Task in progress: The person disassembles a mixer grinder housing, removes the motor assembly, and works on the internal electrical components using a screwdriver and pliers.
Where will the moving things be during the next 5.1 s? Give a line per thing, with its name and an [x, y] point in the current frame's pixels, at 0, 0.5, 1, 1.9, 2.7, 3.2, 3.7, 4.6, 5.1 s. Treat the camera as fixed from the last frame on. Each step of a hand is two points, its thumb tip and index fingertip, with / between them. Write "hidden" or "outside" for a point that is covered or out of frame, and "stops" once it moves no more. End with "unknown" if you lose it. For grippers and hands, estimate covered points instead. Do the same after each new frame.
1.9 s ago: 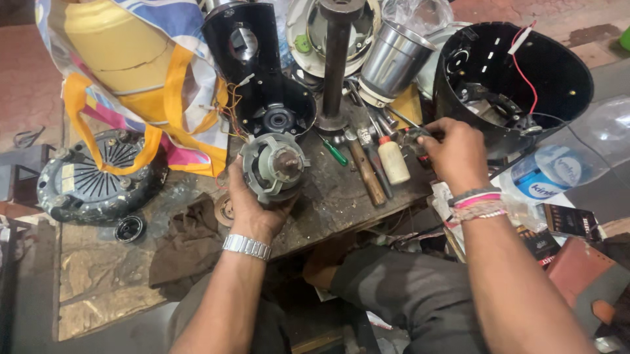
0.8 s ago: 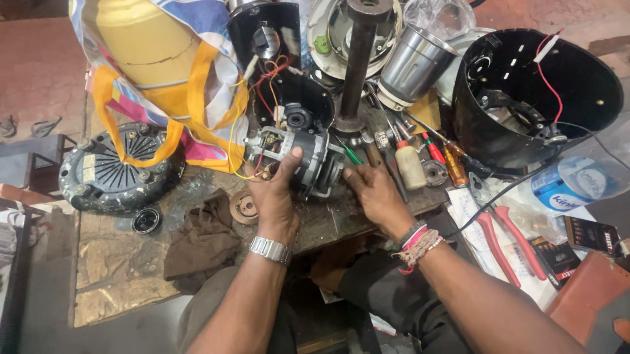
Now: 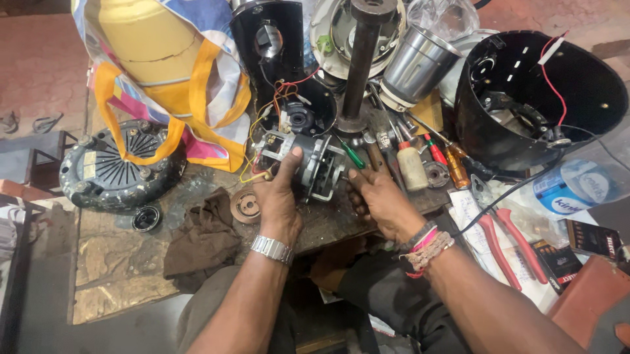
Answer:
grey electric motor with wires: [300, 162] [302, 166] [303, 166] [304, 165] [319, 173] [323, 183] [324, 178] [322, 178] [328, 178]
left hand: [297, 153]/[278, 144] [298, 155]/[280, 145] [289, 152]/[279, 145] [289, 151]/[282, 146] [308, 160]/[294, 150] [310, 156]/[313, 163] [323, 182]/[308, 152] [322, 182]/[320, 155] [321, 186]/[322, 157]
right hand: [350, 173]/[347, 187] [351, 175]/[352, 192] [349, 183]/[351, 171] [348, 180]/[346, 175] [343, 206]/[345, 148] [333, 199]/[340, 167] [328, 199]/[337, 163] [330, 191]/[332, 180] [338, 194]/[344, 178]

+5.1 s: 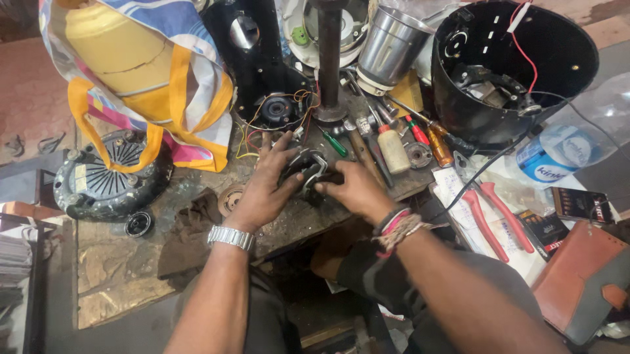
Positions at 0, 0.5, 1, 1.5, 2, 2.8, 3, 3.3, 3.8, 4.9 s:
small oil bottle with red cap: [393, 149] [390, 152] [414, 117] [409, 121] [405, 140] [408, 137] [407, 129] [402, 130] [394, 131] [391, 135]
stainless steel mixer jar: [392, 49] [392, 49] [392, 49] [392, 49] [392, 49] [392, 49] [392, 49] [392, 49] [392, 49] [358, 34]
round white plastic mixer housing: [313, 28] [313, 28] [313, 28] [313, 28] [313, 28] [313, 28] [313, 28] [313, 28] [313, 28] [303, 10]
right hand: [321, 186]/[327, 170] [383, 151]/[403, 127] [409, 126]/[416, 100] [408, 128]/[427, 87] [409, 120]/[419, 88] [418, 136]/[424, 116] [420, 120]/[422, 103] [413, 120]/[405, 100] [412, 116]/[404, 83] [372, 70]/[360, 45]

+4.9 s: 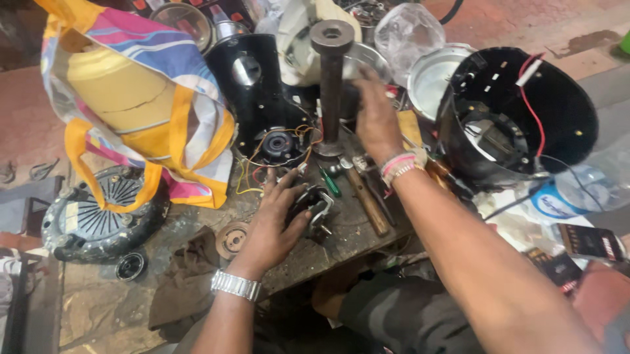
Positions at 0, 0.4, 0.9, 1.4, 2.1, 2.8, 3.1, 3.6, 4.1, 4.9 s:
right hand: [375, 105]/[364, 82] [389, 119]/[393, 108] [385, 106]/[387, 96] [388, 105]/[386, 88] [381, 108]/[384, 106] [387, 101]/[388, 95] [390, 106]/[385, 94] [386, 96]/[385, 91] [385, 95]/[387, 92] [386, 114]/[382, 99]

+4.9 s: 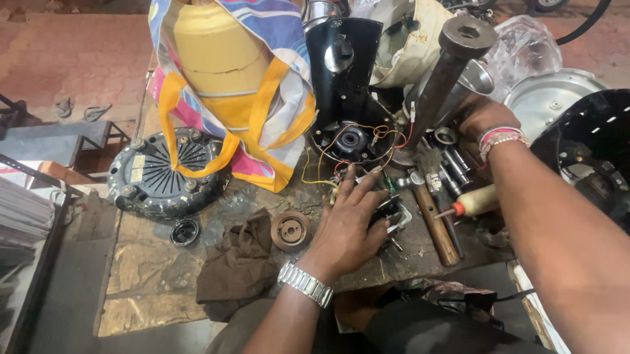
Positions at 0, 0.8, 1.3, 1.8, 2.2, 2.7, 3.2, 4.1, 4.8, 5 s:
steel T-handle socket wrench: hidden hidden hidden hidden [421, 241] [425, 247] [442, 230] [419, 230] [423, 228] [413, 229]
left hand: [385, 227]/[385, 195] [385, 208]/[385, 177] [388, 207]/[387, 178] [395, 201]/[390, 172] [398, 256]/[397, 251] [390, 247]/[391, 261] [401, 233]/[390, 196] [395, 212]/[394, 179] [406, 195]/[389, 190] [404, 191]/[394, 183]

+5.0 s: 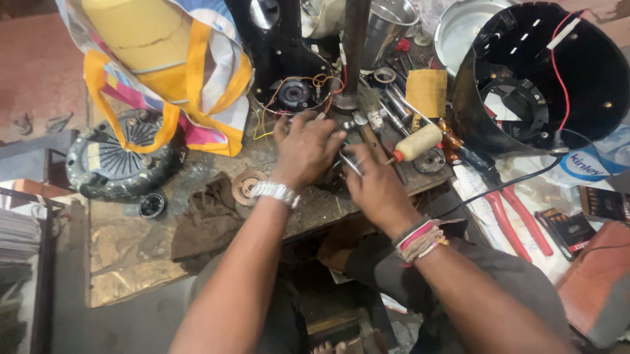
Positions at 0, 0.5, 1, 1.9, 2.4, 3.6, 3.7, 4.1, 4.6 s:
steel T-handle socket wrench: [351, 165] [363, 171] [360, 166] [361, 168] [363, 169] [357, 174] [361, 174] [360, 174] [357, 169]
right hand: [350, 167]/[353, 142] [359, 188]/[373, 138] [377, 181]/[365, 177] [373, 187]/[382, 174] [381, 178]/[371, 177] [377, 186]/[406, 145] [395, 172]/[421, 144] [389, 168]/[383, 168] [368, 194]/[368, 165]

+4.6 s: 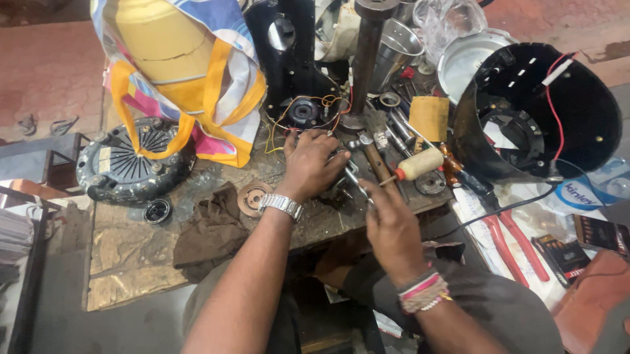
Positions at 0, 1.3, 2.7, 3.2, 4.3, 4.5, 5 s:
steel T-handle socket wrench: [358, 184] [363, 182] [354, 184] [367, 182] [359, 184] [372, 176] [357, 175]
right hand: [368, 207]/[369, 181] [387, 199]/[374, 195] [371, 214]/[357, 192] [379, 208]/[379, 206] [375, 201]/[373, 181] [379, 190]/[381, 185] [373, 202]/[363, 183]

